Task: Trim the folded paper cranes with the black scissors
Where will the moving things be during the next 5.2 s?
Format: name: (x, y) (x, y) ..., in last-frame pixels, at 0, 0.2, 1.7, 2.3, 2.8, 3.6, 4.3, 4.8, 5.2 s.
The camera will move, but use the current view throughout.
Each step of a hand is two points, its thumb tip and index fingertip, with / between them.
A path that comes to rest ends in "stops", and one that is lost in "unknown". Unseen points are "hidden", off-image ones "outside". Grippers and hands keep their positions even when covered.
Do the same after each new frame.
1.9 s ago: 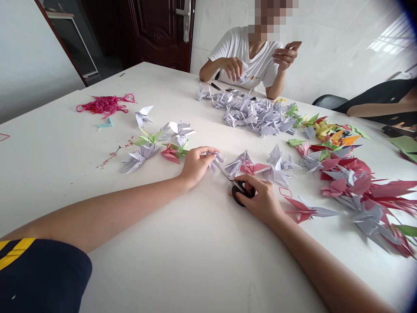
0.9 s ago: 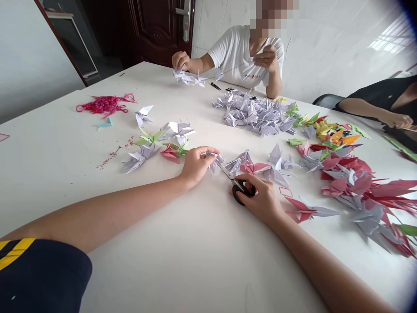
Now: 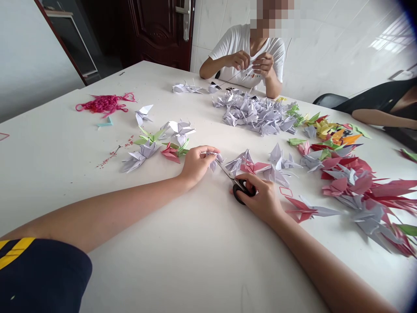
black-handled scissors: (235, 180) (236, 179) hidden (251, 168) (244, 171) (270, 162) (238, 179) (240, 176) (238, 180)
lavender paper crane: (216, 161) (215, 156) (183, 133) stops
lavender paper crane: (233, 165) (233, 165) (233, 165) (228, 164) (221, 169) (218, 161) (214, 154) (213, 151) (211, 149)
left hand: (217, 155)/(221, 154) (216, 149)/(220, 150) (209, 144)/(201, 123) (221, 162)/(230, 161) (229, 173)/(235, 166) (213, 165)/(229, 155) (217, 156)/(215, 160) (215, 148)/(214, 157) (212, 145)/(212, 155)

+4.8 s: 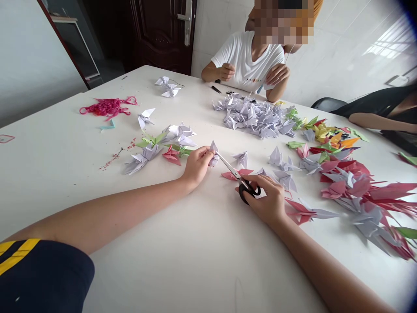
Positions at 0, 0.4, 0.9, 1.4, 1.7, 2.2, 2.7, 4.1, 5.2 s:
left hand: (216, 151)/(215, 159) (213, 148)/(213, 158) (215, 148)/(213, 158) (214, 163)/(221, 157) (213, 165)/(221, 156) (215, 161)/(221, 155) (216, 161)/(221, 155) (219, 162)/(220, 154) (219, 156)/(217, 157)

